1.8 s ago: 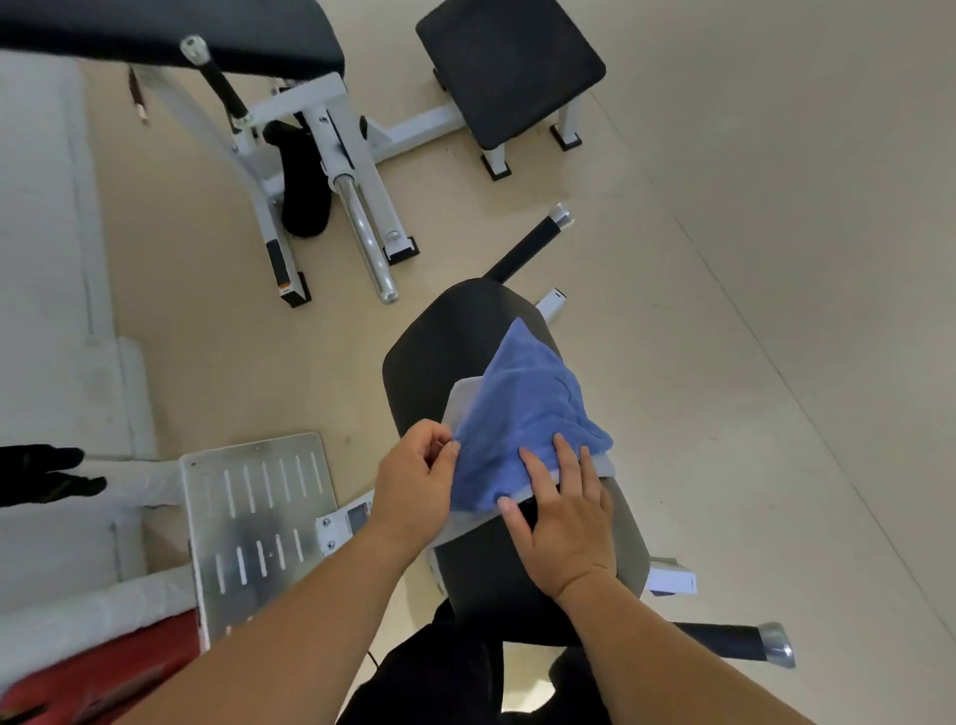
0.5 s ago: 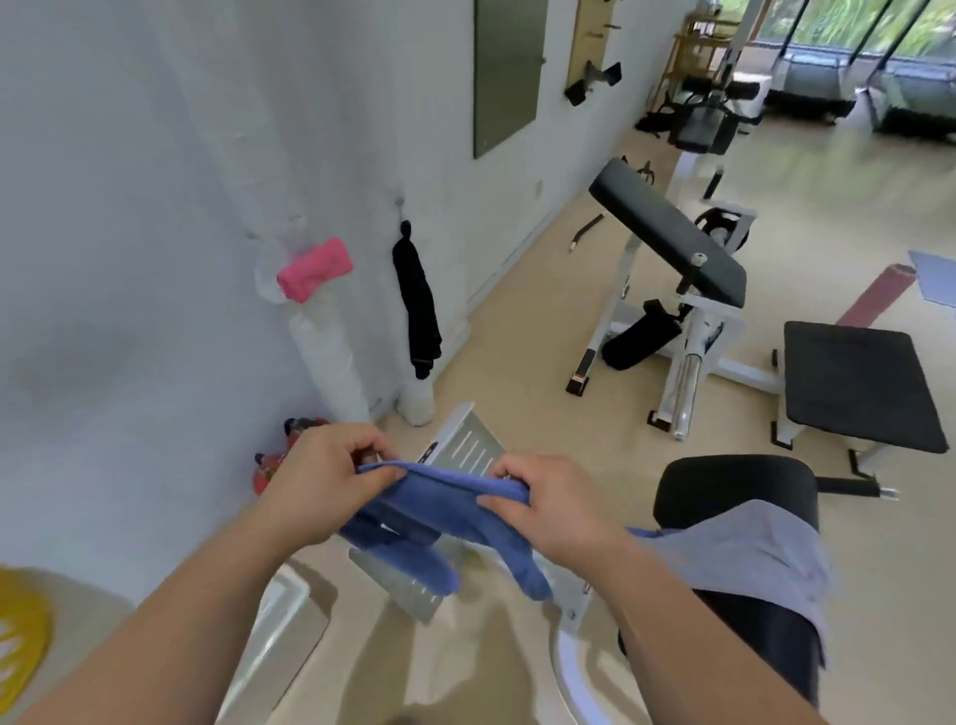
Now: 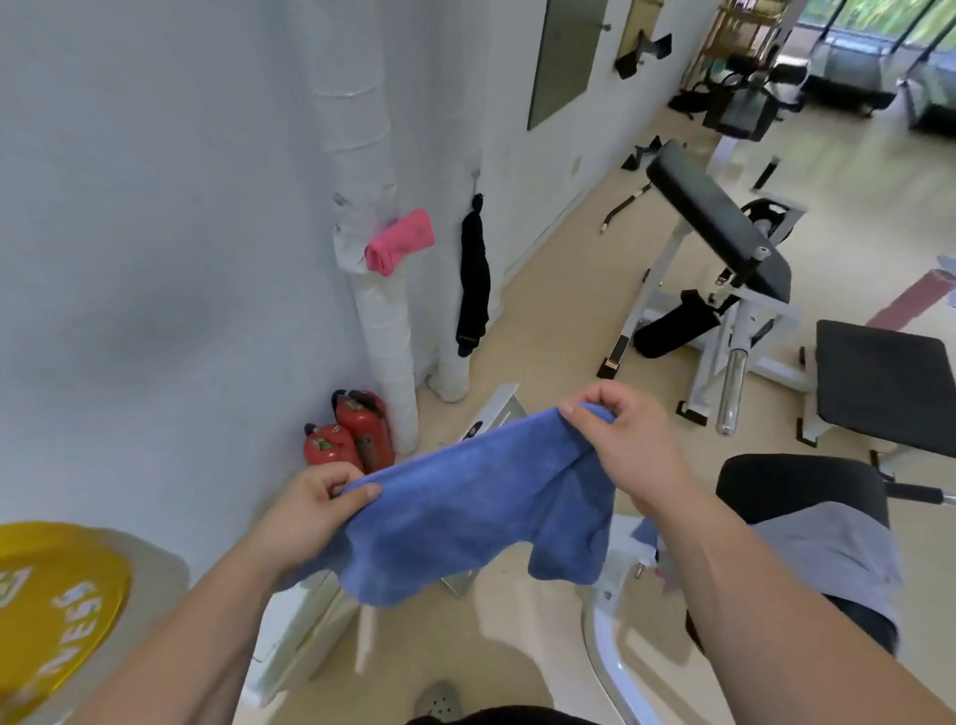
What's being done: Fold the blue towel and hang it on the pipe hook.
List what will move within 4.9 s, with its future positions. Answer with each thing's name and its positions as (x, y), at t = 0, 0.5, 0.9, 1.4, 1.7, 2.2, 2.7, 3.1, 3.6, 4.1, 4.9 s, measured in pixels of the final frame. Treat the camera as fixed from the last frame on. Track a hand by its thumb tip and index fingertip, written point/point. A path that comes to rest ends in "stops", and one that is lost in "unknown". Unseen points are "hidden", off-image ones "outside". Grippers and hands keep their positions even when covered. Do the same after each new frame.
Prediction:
blue towel: (471, 501) (459, 497) (463, 494) (497, 470) (455, 503) (470, 484) (448, 505) (468, 532) (421, 538) (426, 505) (441, 474)
left hand: (375, 489)/(363, 509) (423, 456)/(421, 469) (424, 466)/(407, 479) (457, 452)/(460, 465) (464, 444)/(474, 459) (440, 449)/(460, 441) (452, 459)/(481, 453) (438, 456)/(470, 457) (444, 460)/(461, 440) (402, 433)/(423, 423) (341, 430)/(342, 419)
right hand: (565, 402)/(573, 420) (484, 452)/(478, 416) (515, 408)/(516, 429) (544, 430)/(534, 419) (492, 447)/(483, 420) (486, 465)/(458, 427) (466, 452)/(463, 443) (452, 465)/(463, 470) (447, 454)/(465, 463) (452, 501)/(472, 495) (578, 429)/(586, 440)

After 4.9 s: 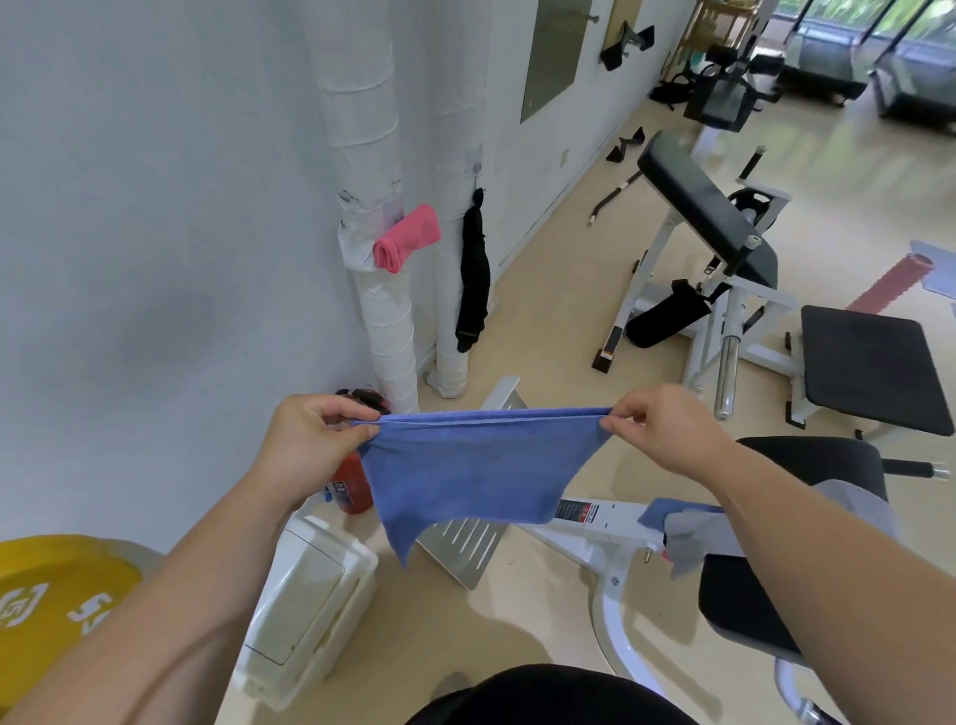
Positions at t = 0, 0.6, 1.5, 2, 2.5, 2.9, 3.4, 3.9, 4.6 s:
blue towel: (475, 468) (518, 465) (644, 342) (678, 293) (687, 327) (705, 313) (656, 340) (630, 333) (651, 351)
left hand: (374, 429)/(376, 417) (402, 424)/(412, 424) (619, 320)/(630, 330) (654, 280)/(666, 279) (657, 283)/(690, 280) (702, 284)/(688, 242) (636, 291)/(674, 287) (544, 315)/(566, 285) (586, 327)/(605, 295)
right hand: (605, 419)/(613, 429) (642, 414)/(643, 430) (632, 325)/(647, 327) (684, 301)/(660, 282) (683, 309)/(664, 264) (689, 279)/(695, 278) (669, 376)/(645, 354) (689, 344)/(692, 330) (694, 343)/(683, 331)

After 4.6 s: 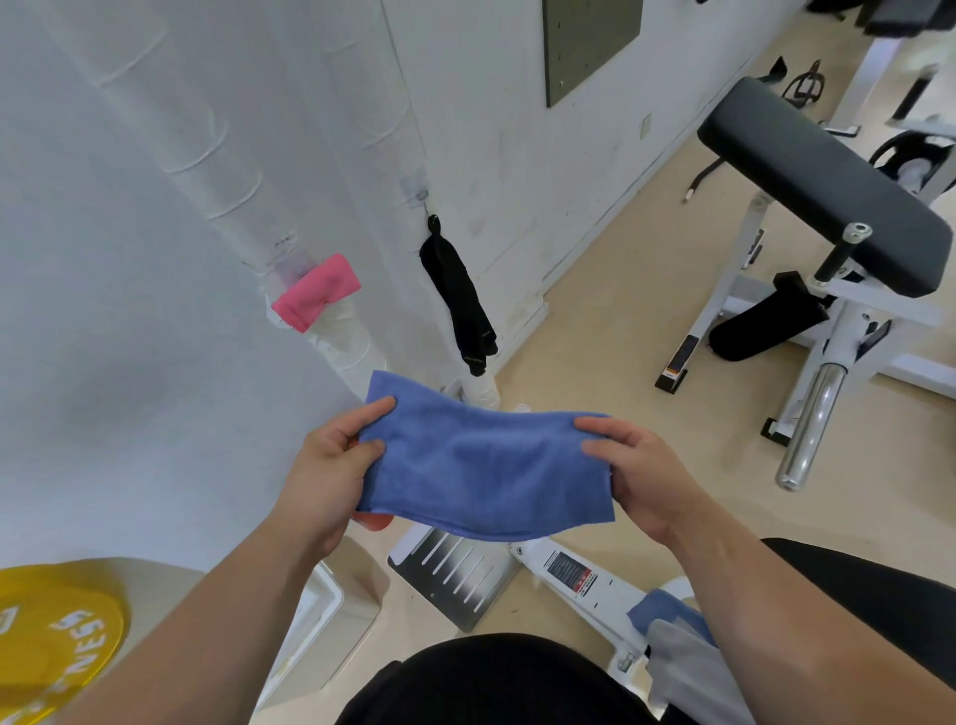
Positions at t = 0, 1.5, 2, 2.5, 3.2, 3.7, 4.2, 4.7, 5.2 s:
blue towel: (485, 466) (414, 453) (291, 369) (226, 254) outside outside outside outside outside
left hand: (377, 441)/(399, 401) (357, 448)/(377, 384) (246, 360)/(241, 345) (212, 293)/(188, 230) outside outside outside outside outside
right hand: (581, 447)/(571, 427) (441, 387)/(444, 330) (324, 360)/(300, 343) (246, 276)/(237, 204) outside outside outside outside outside

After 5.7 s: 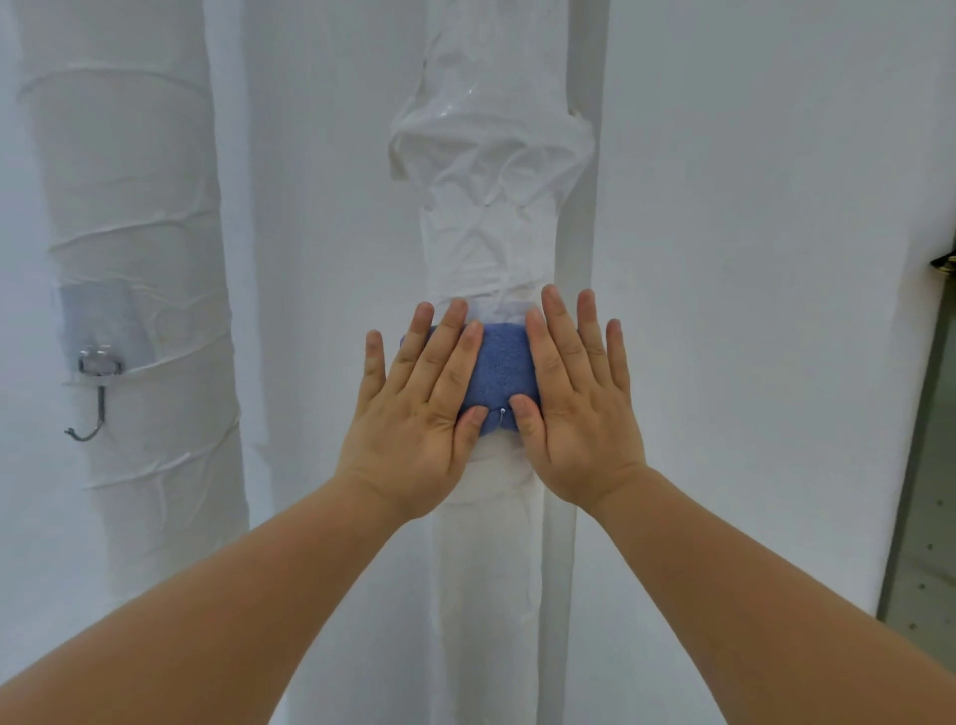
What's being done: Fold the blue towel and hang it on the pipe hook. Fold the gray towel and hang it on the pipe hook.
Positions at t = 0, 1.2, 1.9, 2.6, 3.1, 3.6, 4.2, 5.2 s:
left hand: (476, 398)/(467, 322) (442, 467)/(397, 337) outside/(78, 566) outside unknown
right hand: (519, 382)/(539, 307) (548, 451)/(590, 343) (129, 646)/(200, 535) unknown

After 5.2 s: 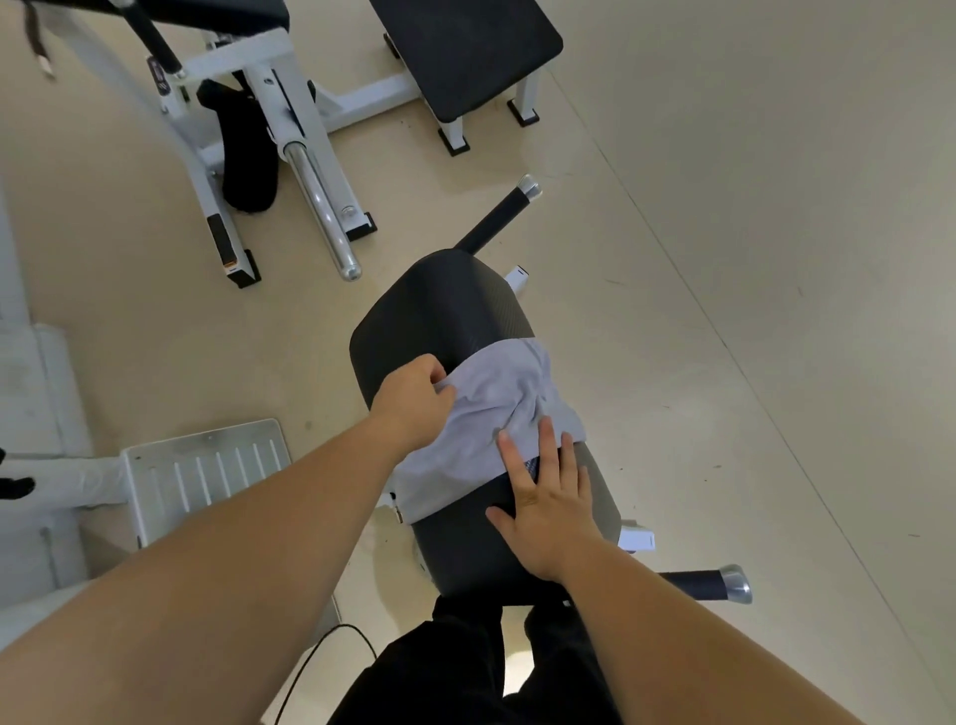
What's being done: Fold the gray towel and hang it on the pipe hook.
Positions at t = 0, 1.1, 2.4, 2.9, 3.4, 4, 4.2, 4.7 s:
gray towel: (481, 419) outside hidden outside outside outside outside outside
left hand: (449, 385)/(445, 384) outside outside outside outside outside outside outside
right hand: (488, 504)/(505, 430) outside unknown

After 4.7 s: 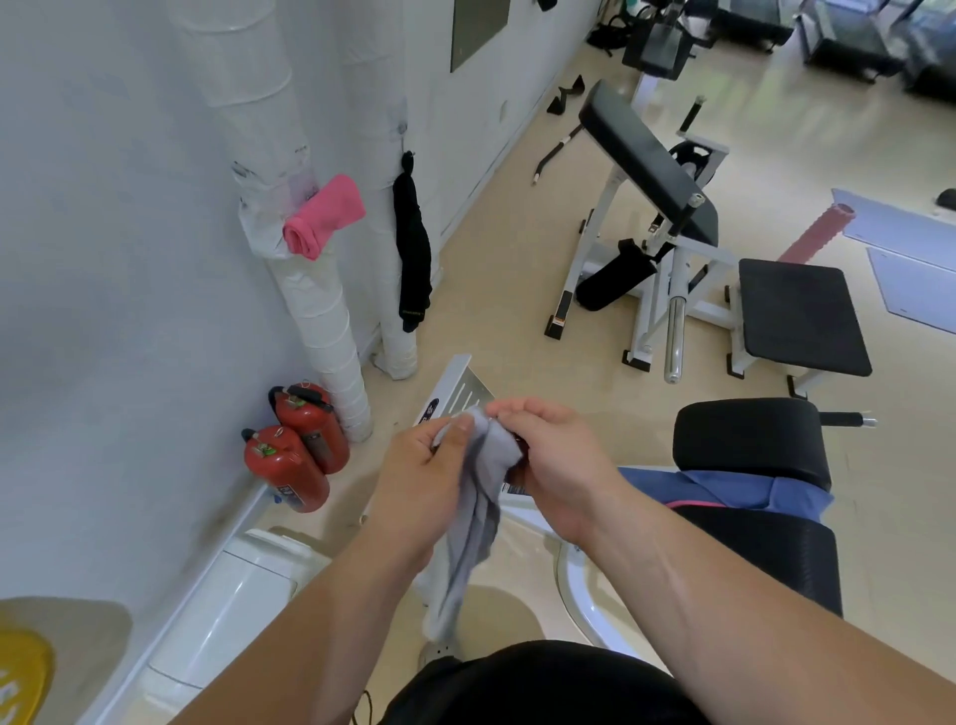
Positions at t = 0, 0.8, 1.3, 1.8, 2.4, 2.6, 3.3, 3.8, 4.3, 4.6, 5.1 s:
gray towel: (474, 501) (461, 518) (459, 519) (483, 501) (548, 410) (589, 394) (633, 351) (653, 373) (693, 384) (692, 379) (698, 388)
left hand: (465, 415)/(490, 439) (439, 438)/(477, 460) (467, 446)/(476, 474) (473, 414)/(482, 448) (453, 305)/(463, 329) (478, 335)/(479, 348) (496, 357)/(549, 357) (566, 358)/(592, 357) (649, 332)/(663, 343) (649, 340)/(676, 335) (664, 339)/(678, 338)
right hand: (501, 422)/(483, 414) (456, 441)/(468, 446) (460, 460)/(468, 454) (490, 465)/(511, 451) (629, 426)/(632, 424) (669, 362)/(663, 371) (691, 305)/(676, 281) (687, 319)/(683, 317) (668, 344)/(670, 333) (672, 349)/(680, 339) (669, 357)/(672, 345)

